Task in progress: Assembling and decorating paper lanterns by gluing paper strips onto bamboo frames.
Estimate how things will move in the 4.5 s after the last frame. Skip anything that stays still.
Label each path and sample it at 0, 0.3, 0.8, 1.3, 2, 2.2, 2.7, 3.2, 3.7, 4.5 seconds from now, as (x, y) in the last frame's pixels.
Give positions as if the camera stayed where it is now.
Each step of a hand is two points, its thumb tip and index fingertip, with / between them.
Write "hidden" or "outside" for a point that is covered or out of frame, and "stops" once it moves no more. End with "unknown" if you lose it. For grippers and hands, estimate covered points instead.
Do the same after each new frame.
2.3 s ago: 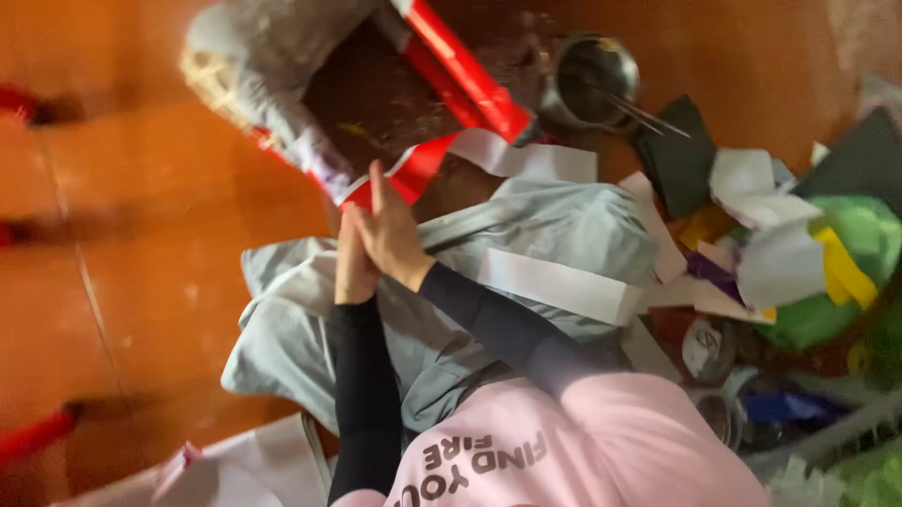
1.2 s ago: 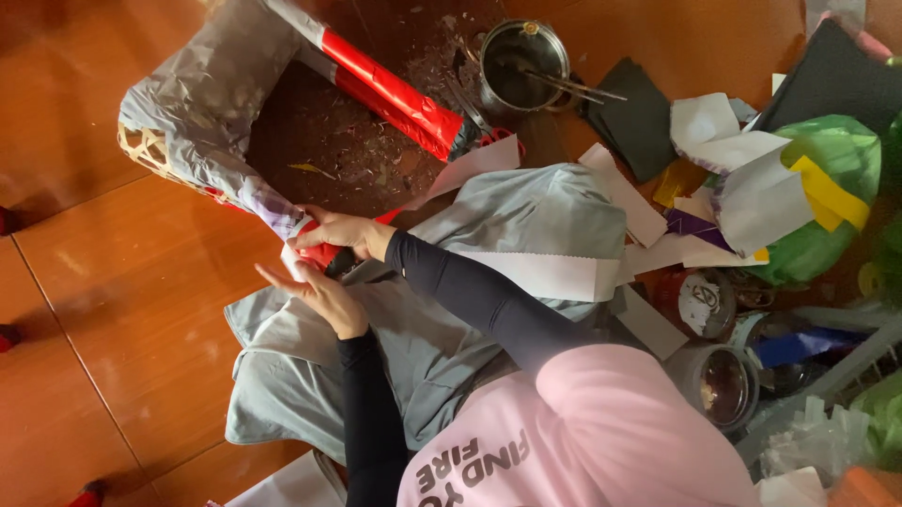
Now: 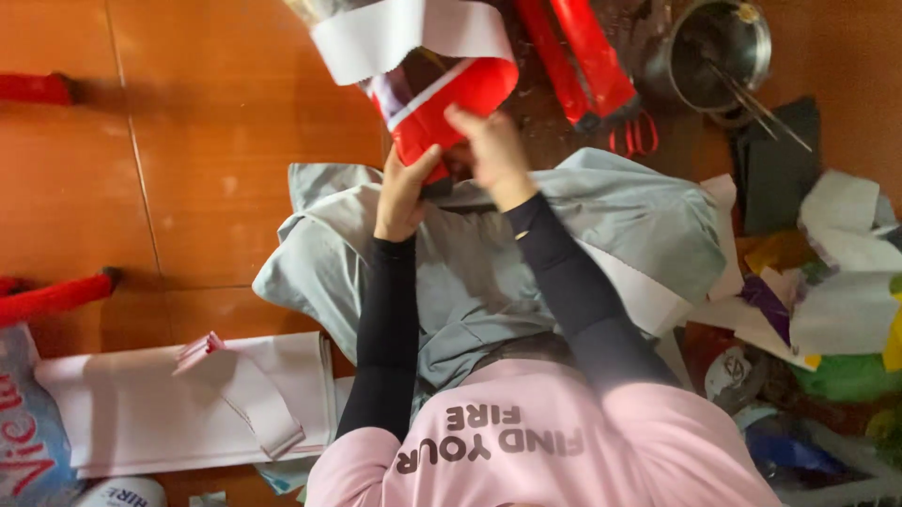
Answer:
bamboo and paper horse frame with red legs: (402, 21) (374, 41) (383, 47) (403, 59) (370, 76) (356, 86) (360, 74) (363, 32) outside outside
red paper strip with white backing: (486, 70) (489, 91) (459, 129) (399, 136) (294, 93) (249, 105) (368, 121) (367, 86) (450, 83) (437, 79)
left hand: (435, 146)/(433, 125) (436, 148)/(429, 129) (440, 147)/(417, 117) (405, 139)/(436, 128) (262, 83)/(198, 91) (302, 57)/(278, 59) (306, 47)/(295, 66) (429, 28)/outside (409, 124)/(394, 100) (433, 136)/(380, 102)
right hand: (454, 110)/(451, 102) (561, 104)/(538, 97) (415, 139)/(434, 99) (400, 113)/(395, 110) (410, 165)/(409, 89) (417, 206)/(376, 131) (405, 197)/(369, 150) (397, 137)/(404, 105) (429, 101)/(419, 99) (379, 102)/(389, 106)

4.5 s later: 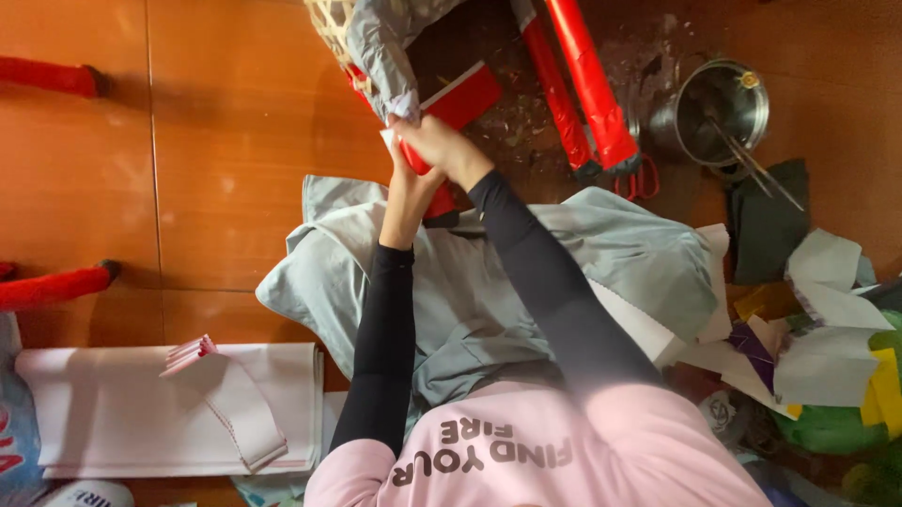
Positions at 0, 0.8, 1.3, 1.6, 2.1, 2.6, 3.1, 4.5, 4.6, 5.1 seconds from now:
bamboo and paper horse frame with red legs: (409, 21) (381, 26) (395, 5) outside outside outside outside outside outside outside
red paper strip with white backing: (451, 106) (297, 81) (448, 79) (432, 103) (381, 127) (326, 65) (304, 43) (299, 42) (302, 40) (318, 59)
glue brush: (740, 155) (740, 155) (740, 155) (740, 155) (740, 155) (740, 155) (740, 155) (623, 124) (621, 123) (497, 62)
left hand: (443, 157)/(397, 121) (304, 74)/(229, 64) (440, 116)/(387, 51) (403, 124)/(365, 102) (408, 134)/(359, 105) (330, 86)/(257, 57) (309, 61)/(310, 80) (299, 44)/(303, 60) (302, 41)/(307, 61) (304, 66)/(314, 45)
right hand: (393, 122)/(401, 127) (394, 130)/(398, 105) (440, 108)/(434, 108) (428, 120)/(420, 120) (369, 86)/(385, 98) (374, 84)/(355, 93) (664, 125)/(662, 119) (605, 168)/(602, 153) (613, 171)/(602, 163) (527, 148)/(526, 131)

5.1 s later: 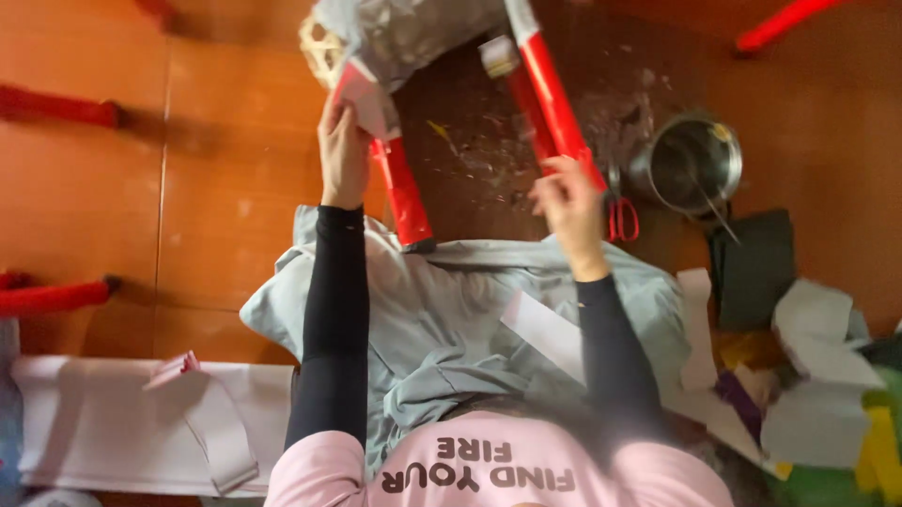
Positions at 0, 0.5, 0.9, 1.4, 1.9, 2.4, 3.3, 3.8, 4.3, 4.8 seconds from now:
bamboo and paper horse frame with red legs: (409, 28) (387, 27) (398, 28) (405, 47) (412, 34) (451, 6) (398, 73) (392, 69) (388, 78) (378, 85)
red paper strip with white backing: (364, 99) (333, 105) (340, 109) (354, 105) (390, 88) (433, 90) (408, 117) (413, 118) (396, 114) (387, 141)
glue brush: (519, 106) (387, 136) (406, 109) (469, 168) (667, 170) (706, 212) stops
left hand: (351, 103)/(361, 87) (365, 135)/(347, 78) (366, 134)/(350, 79) (366, 133)/(354, 83) (308, 86)/(368, 77) (324, 77)/(385, 73) (424, 141)/(443, 140) (440, 147)/(443, 149) (445, 159)/(442, 158) (433, 144)/(439, 142)
right hand: (542, 180)/(542, 165) (437, 169)/(426, 154) (449, 141)/(442, 125) (514, 223)/(511, 207) (642, 198)/(652, 181) (403, 119)/(416, 115) (448, 127)/(451, 139) (467, 112)/(468, 116) (410, 150)/(428, 115) (384, 122)/(416, 111)

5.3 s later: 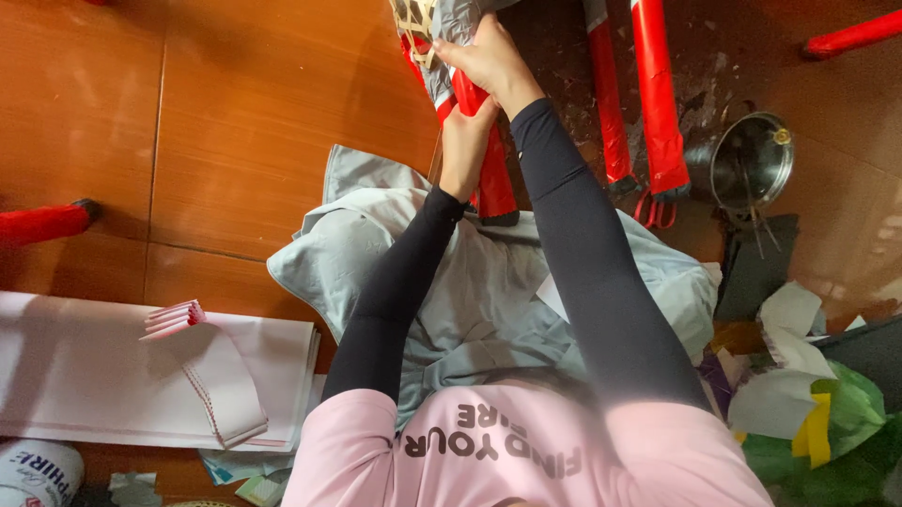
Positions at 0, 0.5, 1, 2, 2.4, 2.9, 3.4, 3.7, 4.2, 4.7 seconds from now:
bamboo and paper horse frame with red legs: (465, 14) outside outside outside outside (583, 61) (395, 11) (393, 19) outside outside
red paper strip with white backing: (468, 87) (482, 96) (482, 96) (459, 62) (534, 67) (713, 312) (494, 201) (501, 166) (508, 55) (508, 55)
long white paper strip with serrated edge: (552, 296) (552, 296) (552, 296) (552, 296) (552, 296) (552, 296) (552, 296) (552, 296) (552, 296) (531, 306)
left hand: (492, 94)/(495, 101) (433, 76)/(401, 62) (396, 143)/(399, 129) (408, 127)/(425, 121) (462, 167)/(456, 133) (416, 292)/(335, 206) (370, 262)/(312, 189) (383, 261)/(333, 182) (274, 218)/(258, 155) (471, 359)/(463, 347)
right hand: (437, 41)/(464, 19) (506, 64)/(497, 47) (482, 167)/(497, 122) (517, 158)/(529, 123) (486, 156)/(497, 66) (570, 343)/(590, 179) (465, 258)/(469, 151) (480, 229)/(489, 122) (528, 214)/(530, 159) (552, 292)/(562, 287)

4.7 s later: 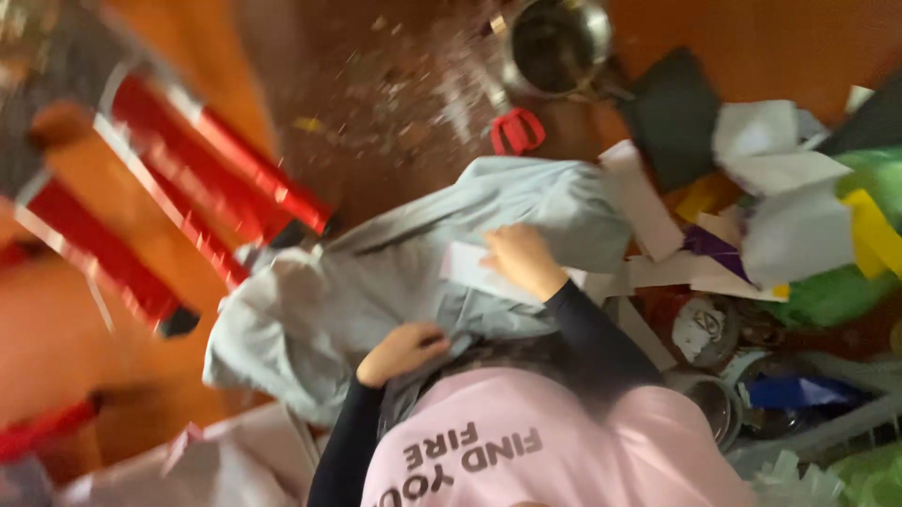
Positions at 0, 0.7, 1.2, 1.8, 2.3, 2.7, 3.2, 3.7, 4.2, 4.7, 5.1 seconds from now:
long white paper strip with serrated edge: (500, 275) (519, 272) (529, 283) (463, 258) (435, 273) (449, 245) (458, 251) (466, 289) (456, 278) (452, 279) (452, 268)
left hand: (447, 347)/(440, 341) (368, 400)/(362, 398) (395, 283)/(385, 240) (378, 238)/(377, 231) (352, 259)/(335, 223) (487, 284)/(495, 263) (479, 287)/(478, 281) (458, 291)/(448, 286) (433, 259)/(435, 268) (457, 256)/(475, 246) (458, 251)/(445, 217)
right hand: (487, 253)/(493, 244) (469, 256)/(471, 259) (423, 275)/(401, 256) (519, 262)/(510, 233) (523, 264)/(520, 261) (497, 277)/(496, 272) (483, 280)/(482, 277) (481, 271)/(488, 276) (468, 276)/(464, 271) (380, 456)/(383, 430) (399, 367)/(388, 354)

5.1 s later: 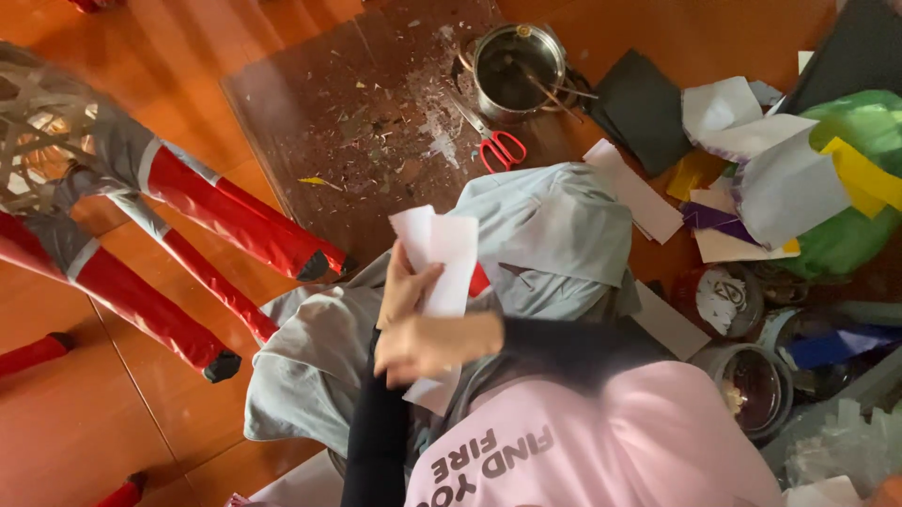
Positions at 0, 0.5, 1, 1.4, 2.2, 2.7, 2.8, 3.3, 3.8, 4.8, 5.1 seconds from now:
glue brush: (550, 92) (550, 92) (550, 92) (538, 44) (511, 60) (495, 65) (497, 66) (488, 61) (451, 69) (342, 135) (309, 78)
long white paper strip with serrated edge: (444, 282) (415, 255) (384, 170) stops
left hand: (442, 265)/(425, 234) (419, 252)/(395, 217) (398, 225)/(396, 214) (389, 224)/(393, 216) (391, 228)/(393, 223) (387, 226)/(386, 227) (388, 226)/(384, 228) (380, 226)/(382, 225) (387, 219)/(388, 211) (400, 234)/(405, 224) (398, 234)/(402, 224)
right hand: (393, 387)/(381, 376) (404, 227)/(415, 225) (429, 101)/(436, 66) (537, 91)/(538, 78) (523, 112)/(518, 102) (507, 123)/(503, 107) (508, 124)/(506, 106) (501, 119)/(492, 111) (492, 121)/(480, 121) (438, 173)/(419, 151) (414, 111)/(403, 94)

